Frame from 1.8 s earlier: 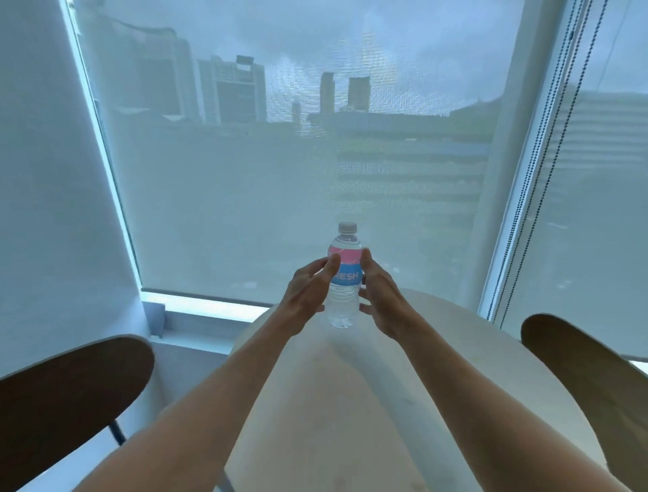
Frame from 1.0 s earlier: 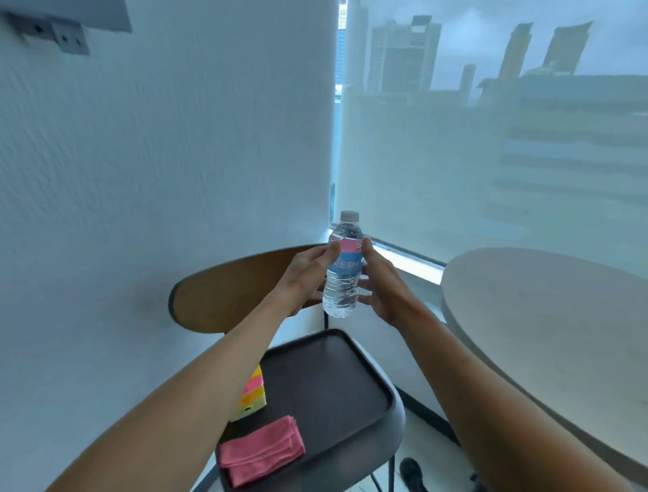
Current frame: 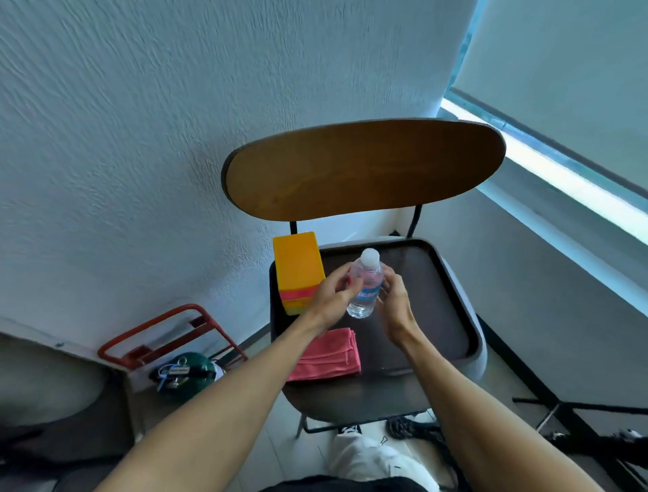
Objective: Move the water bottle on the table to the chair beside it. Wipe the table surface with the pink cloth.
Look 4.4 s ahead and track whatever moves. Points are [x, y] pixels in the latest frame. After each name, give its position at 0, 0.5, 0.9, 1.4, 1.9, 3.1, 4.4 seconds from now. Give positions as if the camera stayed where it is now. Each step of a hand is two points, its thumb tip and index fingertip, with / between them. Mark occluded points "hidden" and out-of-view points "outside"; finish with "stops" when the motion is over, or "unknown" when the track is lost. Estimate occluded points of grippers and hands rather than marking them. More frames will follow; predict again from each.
clear water bottle with pink and blue label: [366, 285] [360, 288] [356, 286] [340, 253] [328, 245] [331, 250] [331, 250]
pink cloth: [326, 354] [326, 354] [326, 354] [326, 354] [331, 343] [328, 347] outside
left hand: [366, 279]/[371, 264] [354, 292]/[350, 280] [333, 331]/[332, 316] [321, 341]/[318, 320] [327, 327]/[326, 319] [303, 338]/[300, 333] outside
right hand: [379, 275]/[363, 272] [374, 300]/[364, 287] [348, 309]/[357, 295] [336, 274]/[341, 259] [331, 266]/[341, 247] [358, 345]/[361, 342] outside

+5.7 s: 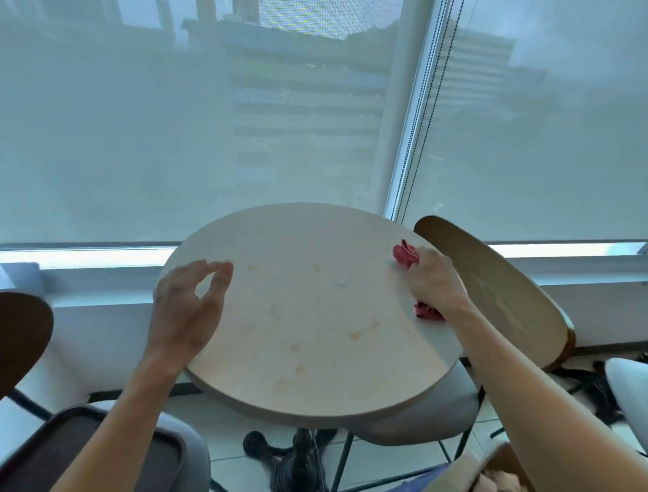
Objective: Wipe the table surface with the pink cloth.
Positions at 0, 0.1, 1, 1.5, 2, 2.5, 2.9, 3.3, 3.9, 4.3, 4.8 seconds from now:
pink cloth: [414, 272] [391, 274] [416, 248] [328, 258] [336, 232] [247, 247] [247, 300] [420, 267] [345, 317] [302, 300] [432, 299]
left hand: [225, 263]/[223, 260] [224, 261]/[222, 258] [230, 264]/[232, 264] [232, 263]/[230, 262] [233, 263]/[232, 261] [221, 258]/[229, 247] [194, 250]/[219, 247] [212, 253]/[233, 257] [208, 257]/[235, 266] [213, 262]/[238, 266] [215, 257]/[237, 267]
right hand: [407, 258]/[405, 264] [381, 259]/[381, 260] [409, 238]/[412, 238] [320, 252]/[313, 250] [317, 215]/[319, 221] [241, 250]/[238, 246] [258, 299]/[235, 297] [416, 261]/[406, 264] [348, 323]/[332, 303] [300, 297]/[282, 278] [432, 293]/[415, 286]

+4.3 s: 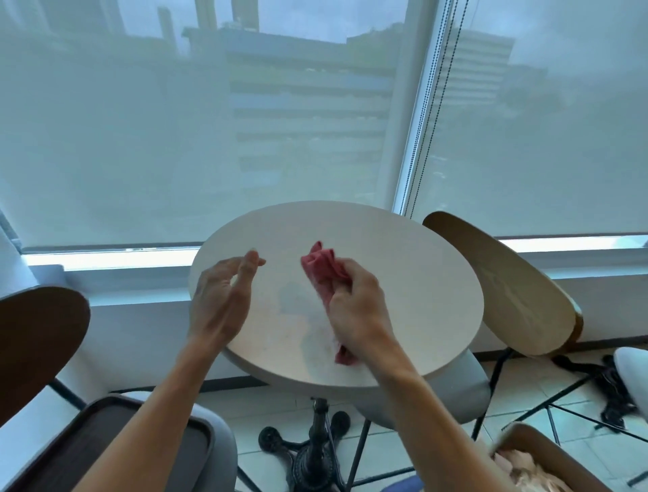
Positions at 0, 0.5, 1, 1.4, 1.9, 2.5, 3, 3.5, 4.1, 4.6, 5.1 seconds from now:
pink cloth: [328, 284] [446, 283] [330, 329] [382, 257] [285, 291] [320, 238] [218, 263] [245, 347] [339, 254] [286, 310] [258, 351]
left hand: [249, 250]/[266, 257] [249, 247]/[265, 258] [248, 248]/[265, 260] [245, 248]/[265, 260] [238, 247]/[251, 245] [195, 248]/[225, 243] [180, 255]/[218, 253] [180, 377]/[223, 388] [298, 397]/[340, 414] [291, 388]/[334, 399] [293, 390]/[329, 402]
right hand: [326, 282]/[309, 264] [446, 278]/[430, 272] [330, 333]/[305, 321] [367, 250]/[366, 248] [281, 299]/[273, 287] [321, 240]/[310, 234] [231, 268]/[202, 265] [279, 322]/[244, 341] [343, 257]/[328, 255] [298, 304]/[275, 308] [282, 348]/[248, 346]

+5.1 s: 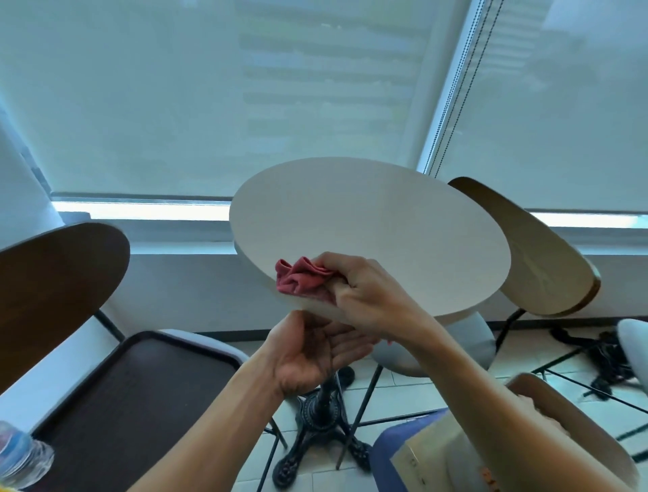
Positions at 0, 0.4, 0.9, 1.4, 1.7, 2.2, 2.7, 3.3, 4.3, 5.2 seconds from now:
pink cloth: [309, 280] [306, 313] [448, 344] [614, 397] [614, 405] [583, 418] [604, 415] [620, 419] [620, 410] [599, 399]
left hand: [336, 318]/[370, 328] [346, 318]/[357, 312] [468, 343]/[493, 364] [582, 421]/[574, 419] [588, 371]/[586, 408] [585, 392]/[590, 398] [619, 387]/[629, 386] [645, 391]/outside [637, 384]/outside [645, 373]/outside
right hand: [330, 279]/[300, 275] [335, 317]/[290, 298] [479, 357]/[445, 324] [627, 397]/[607, 376] [620, 403]/[604, 387] [584, 434]/[582, 403] [587, 419]/[593, 415] [589, 415]/[595, 410] [591, 435]/[597, 408] [569, 457]/[565, 415]

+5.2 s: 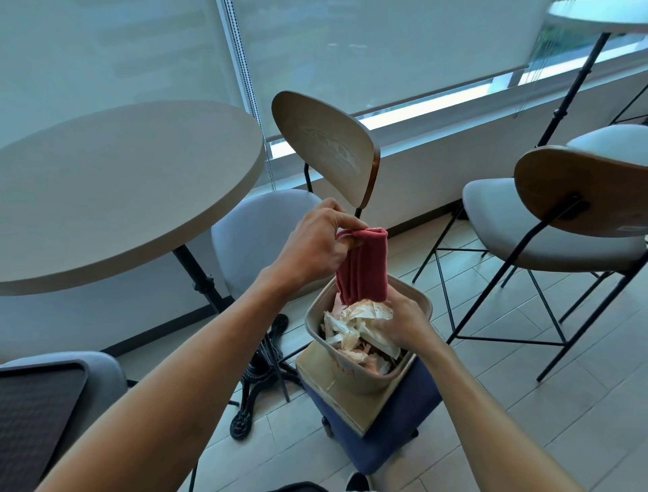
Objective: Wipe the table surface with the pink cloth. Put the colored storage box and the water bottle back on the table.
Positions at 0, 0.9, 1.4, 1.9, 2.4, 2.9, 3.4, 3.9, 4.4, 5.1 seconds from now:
pink cloth: [363, 266] [196, 286] [4, 424] outside outside stops
left hand: [362, 231]/[373, 224] [137, 273]/[146, 263] outside outside outside outside outside outside outside outside
right hand: [368, 322]/[363, 289] [220, 309]/[232, 296] [65, 403]/[67, 395] outside outside outside outside outside outside outside

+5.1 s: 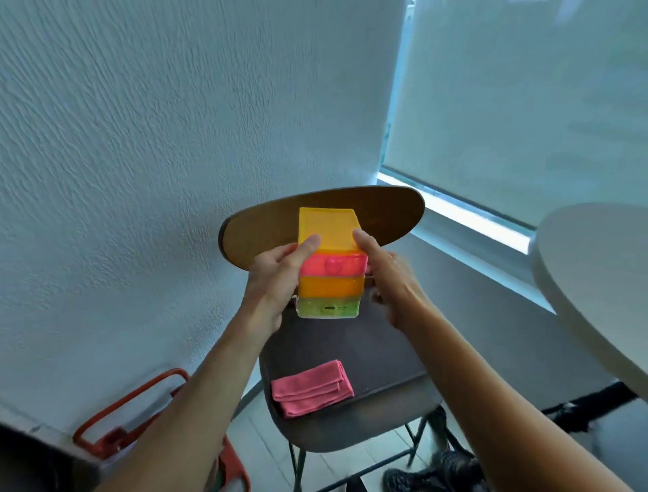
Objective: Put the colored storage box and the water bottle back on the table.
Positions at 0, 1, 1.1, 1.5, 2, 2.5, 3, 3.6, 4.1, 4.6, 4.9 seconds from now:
yellow, pink and green storage box: [331, 264] outside outside outside outside outside outside stops
left hand: [316, 233]/[320, 246] outside outside outside outside outside outside outside outside [637, 196]/[637, 190] [539, 202]/[539, 200]
right hand: [357, 230]/[349, 259] outside outside outside outside outside outside outside outside outside [588, 214]/[571, 206]

